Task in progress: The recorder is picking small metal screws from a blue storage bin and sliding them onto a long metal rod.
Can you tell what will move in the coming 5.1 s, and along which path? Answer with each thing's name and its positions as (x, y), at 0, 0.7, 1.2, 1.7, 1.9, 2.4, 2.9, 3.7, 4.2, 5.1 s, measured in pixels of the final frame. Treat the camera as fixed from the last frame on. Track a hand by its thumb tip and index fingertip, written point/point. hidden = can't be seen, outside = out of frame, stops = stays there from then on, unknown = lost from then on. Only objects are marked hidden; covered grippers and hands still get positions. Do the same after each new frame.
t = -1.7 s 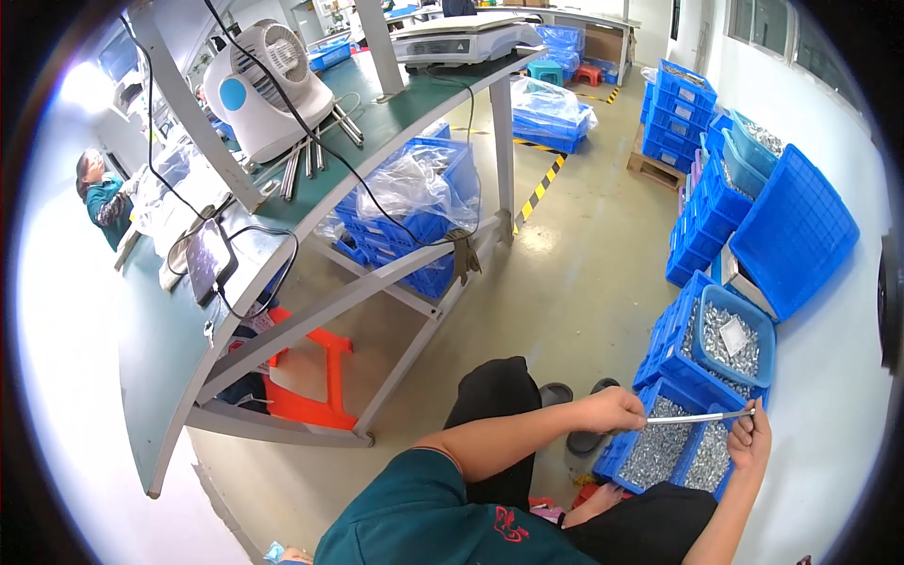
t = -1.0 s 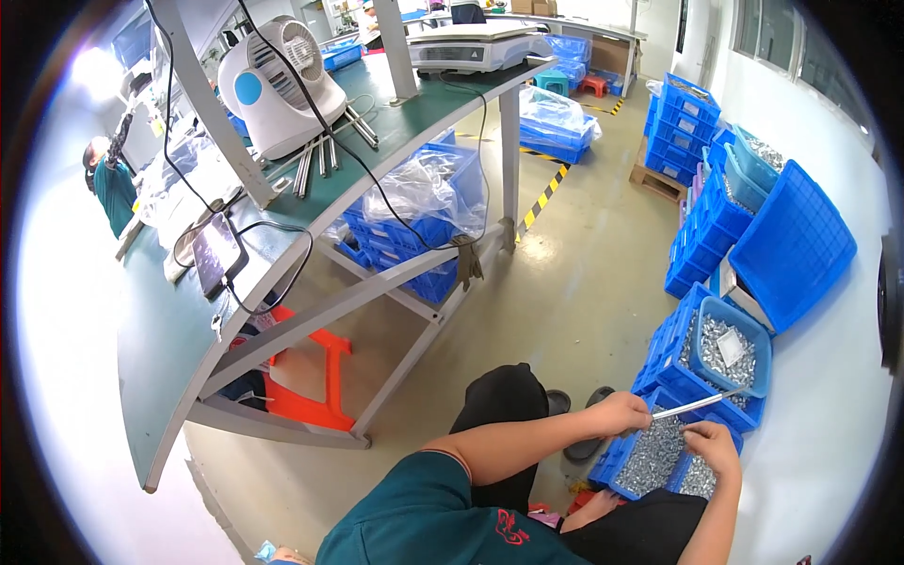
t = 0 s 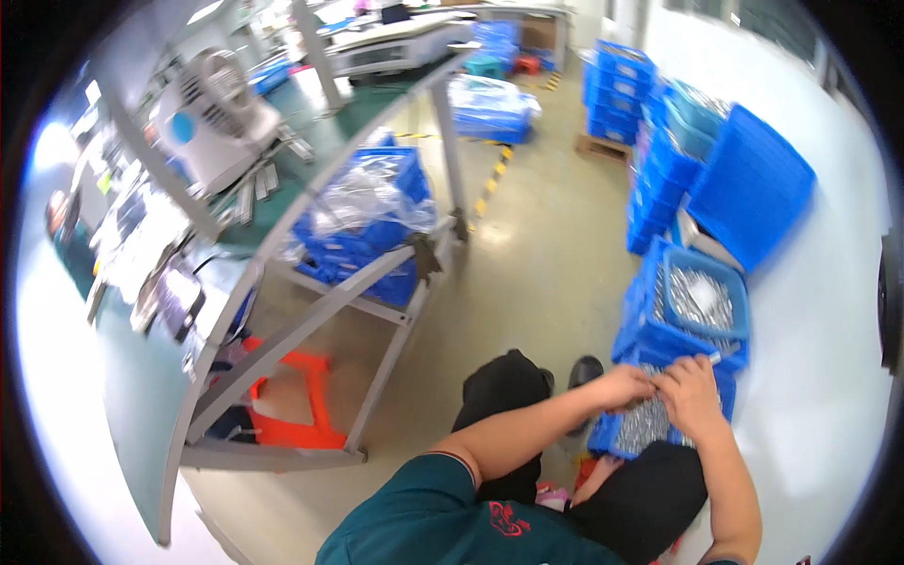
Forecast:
long metal rod: (678, 370) (682, 396) (665, 396) (654, 357) (651, 360) (650, 364) (658, 369) (671, 367) (683, 362) (694, 369)
first bunch of small silver nuts: (655, 379) (669, 399) hidden hidden hidden hidden hidden hidden hidden hidden
second bunch of small silver nuts: hidden hidden hidden hidden hidden hidden (620, 418) (660, 399) (722, 370) (744, 373)
left hand: (649, 388)/(647, 394) (652, 406)/(646, 414) (628, 401)/(623, 409) (618, 379)/(616, 390) (615, 382)/(613, 391) (615, 384)/(614, 394) (621, 387)/(618, 396) (630, 387)/(628, 397) (633, 383)/(631, 393) (639, 384)/(636, 393)
right hand: (662, 390)/(658, 379) (676, 411)/(673, 399) (706, 423)/(710, 411) (642, 395)/(647, 386) (644, 380)/(653, 369) (621, 380)/(621, 376) (612, 417)/(612, 414) (668, 384)/(658, 385) (730, 348)/(717, 344) (753, 344)/(740, 345)

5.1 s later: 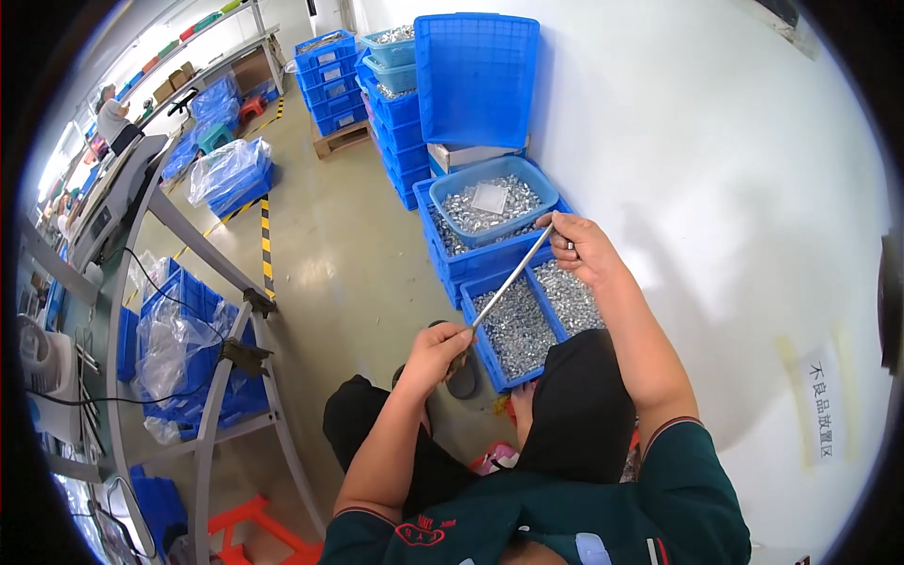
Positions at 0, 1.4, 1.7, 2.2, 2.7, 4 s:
long metal rod: (510, 280) (498, 257) (495, 268) (501, 281) stops
second bunch of small silver nuts: (568, 244) (545, 265) (553, 250) (555, 240) (542, 249) (558, 237)
left hand: (467, 331)/(474, 339) (464, 315)/(472, 327) (457, 325)/(464, 337) (457, 338)/(463, 348) stops
right hand: (557, 214)/(544, 225) (531, 245)/(522, 253) (544, 224)/(533, 236) (554, 208)/(538, 218) (527, 223)/(512, 233) (557, 209)/(545, 226)

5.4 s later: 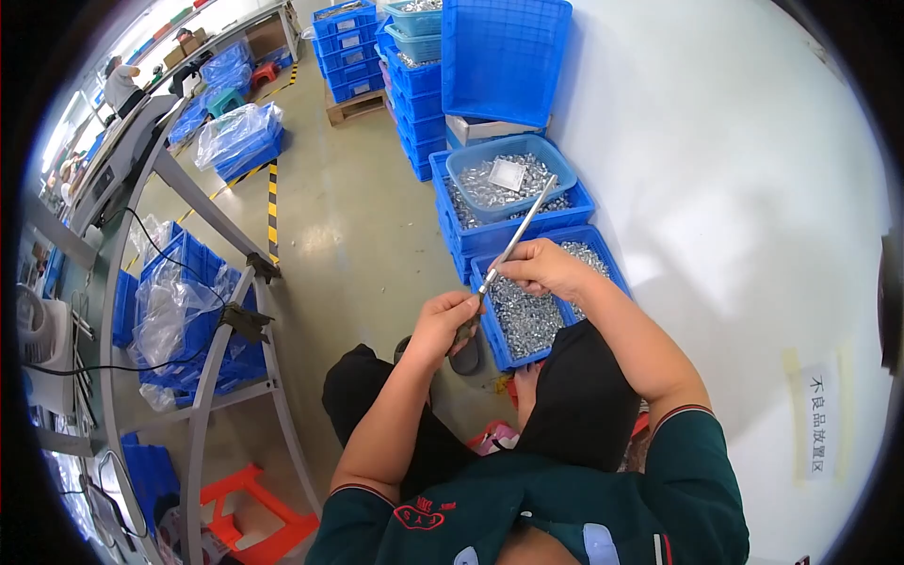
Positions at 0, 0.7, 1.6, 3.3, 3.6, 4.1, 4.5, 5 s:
long metal rod: (514, 242) (517, 258) (503, 246) (503, 253) (514, 265) (507, 247) (502, 249) (515, 268)
second bunch of small silver nuts: hidden (575, 223) (556, 247) (573, 225) (573, 227) (517, 289) (554, 262) (578, 223)
left hand: (475, 298)/(483, 310) (467, 315)/(473, 325) (462, 301)/(469, 312) (458, 311)/(464, 320) (465, 318)/(469, 326) (467, 303)/(474, 314) (463, 304)/(469, 314) (466, 316)/(470, 326)
right hand: (505, 263)/(498, 268) (573, 195)/(556, 205) (541, 231)/(533, 233) (570, 203)/(560, 213) (573, 198)/(561, 208) (494, 271)/(489, 275) (535, 245)/(526, 246) (580, 195)/(567, 212)

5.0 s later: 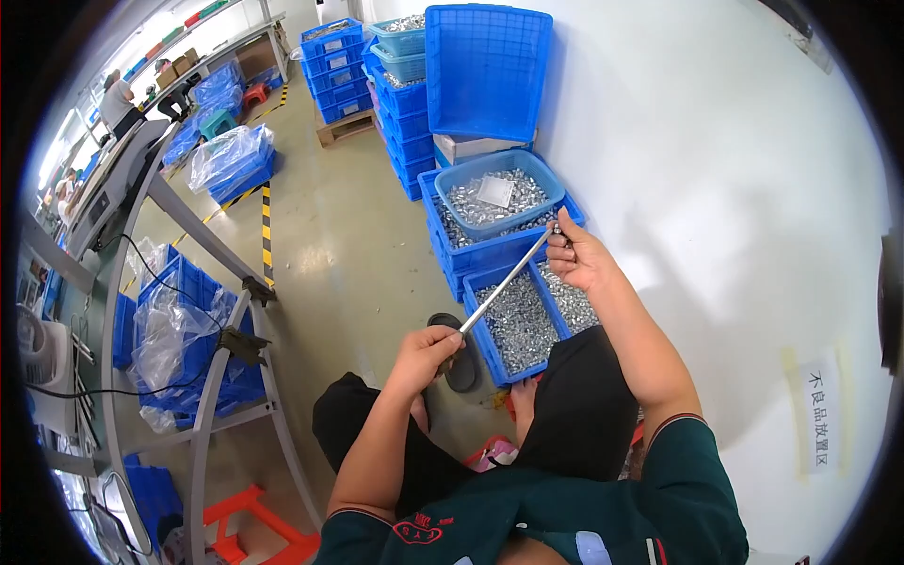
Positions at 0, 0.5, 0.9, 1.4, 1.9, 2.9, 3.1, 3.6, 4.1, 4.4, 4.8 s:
long metal rod: (503, 285) (501, 279) (480, 264) (504, 283) (501, 286) (505, 259) (499, 260) (492, 266) (504, 284) (502, 287) (493, 270)
second bunch of small silver nuts: (564, 237) (532, 274) (530, 294) (564, 234) (565, 243) (530, 281) (523, 289) (543, 254) (562, 236) stops
left hand: (456, 335)/(461, 345) (458, 330)/(463, 339) (448, 319)/(455, 329) (457, 335)/(462, 344) (453, 338)/(457, 345) (470, 319)/(479, 329) (466, 318)/(474, 329) (456, 323)/(464, 335) (457, 337)/(462, 346) (455, 337)/(459, 347) (456, 326)/(463, 336)
right hand: (564, 209)/(552, 227) (512, 252)/(513, 261) (507, 279)/(495, 282) (563, 214)/(549, 222) (551, 220)/(547, 231) (506, 252)/(506, 263) (502, 268)/(499, 277) (537, 232)/(530, 245) (558, 214)/(547, 224) (549, 221)/(540, 233) (499, 269)/(490, 281)

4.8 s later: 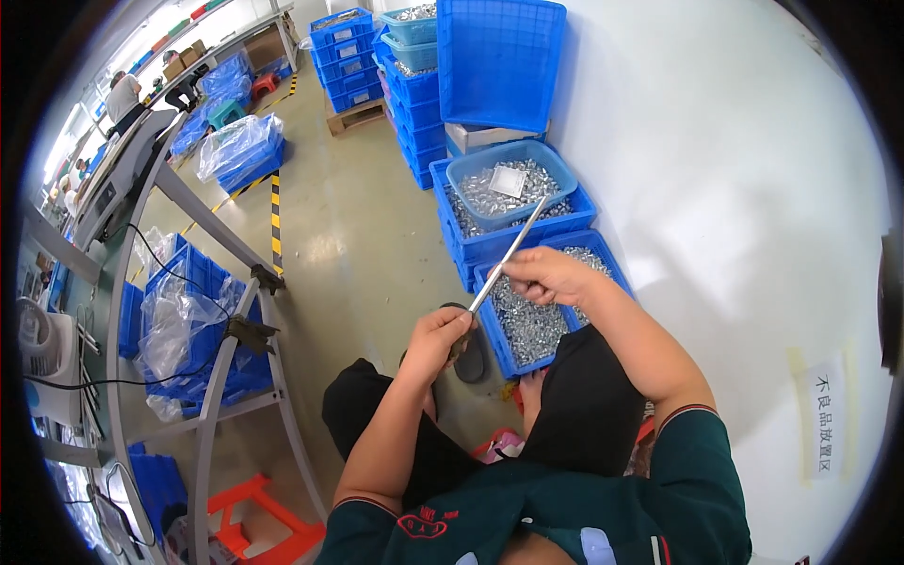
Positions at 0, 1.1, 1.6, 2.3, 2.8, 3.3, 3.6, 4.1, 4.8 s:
long metal rod: (506, 260) (513, 274) (509, 276) (507, 268) (512, 276) (505, 258) (499, 262) (515, 278) (502, 259)
second bunch of small silver nuts: (569, 229) (570, 222) (568, 224) (565, 229) (562, 224) (526, 291) (555, 248) (569, 227) hidden
right hand: (511, 259)/(503, 272) (572, 209)/(561, 214) (536, 236)/(538, 235) (562, 208)/(552, 222) (563, 204)/(555, 216) (507, 272)/(499, 275) (548, 227)/(539, 235) (567, 210)/(560, 219) (529, 259)/(515, 257)

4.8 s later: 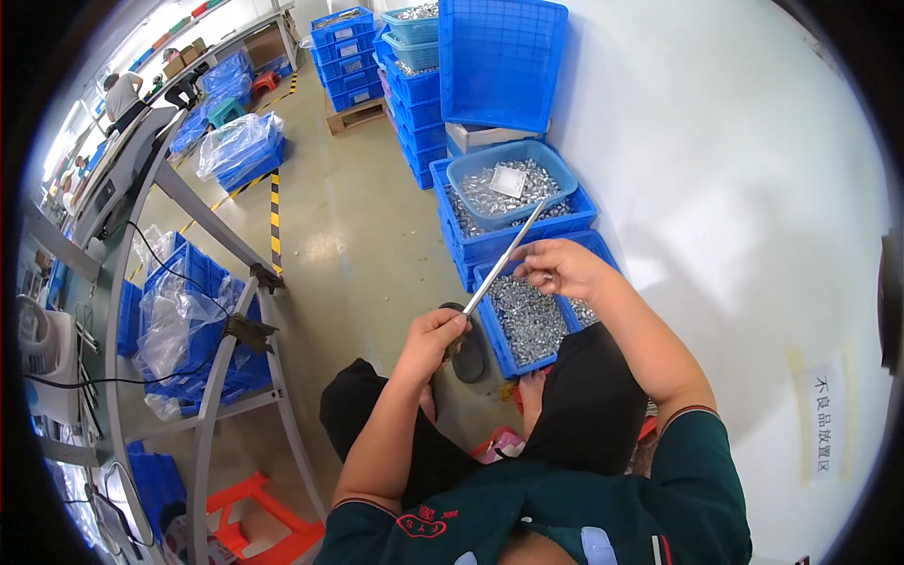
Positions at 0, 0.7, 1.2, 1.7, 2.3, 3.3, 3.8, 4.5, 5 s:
long metal rod: (503, 260) (520, 284) (510, 287) (508, 278) (500, 260) (518, 277) (520, 273) (540, 274) (555, 289)
second bunch of small silver nuts: hidden hidden hidden hidden hidden hidden hidden (512, 311) (535, 310)
left hand: (463, 318)/(469, 328) (470, 333)/(474, 342) (464, 335)/(467, 340) (463, 328)/(468, 336) (459, 318)/(466, 328) (468, 331)/(472, 340) (473, 328)/(477, 336) (510, 315)/(514, 326) (530, 319)/(531, 328)
right hand: (530, 259)/(516, 258) (570, 207)/(554, 234) (551, 215)/(540, 228) (549, 213)/(536, 233) (549, 223)/(534, 228) (567, 213)/(556, 194) (572, 204)/(561, 195) (557, 292)/(556, 282) (545, 315)/(538, 310)

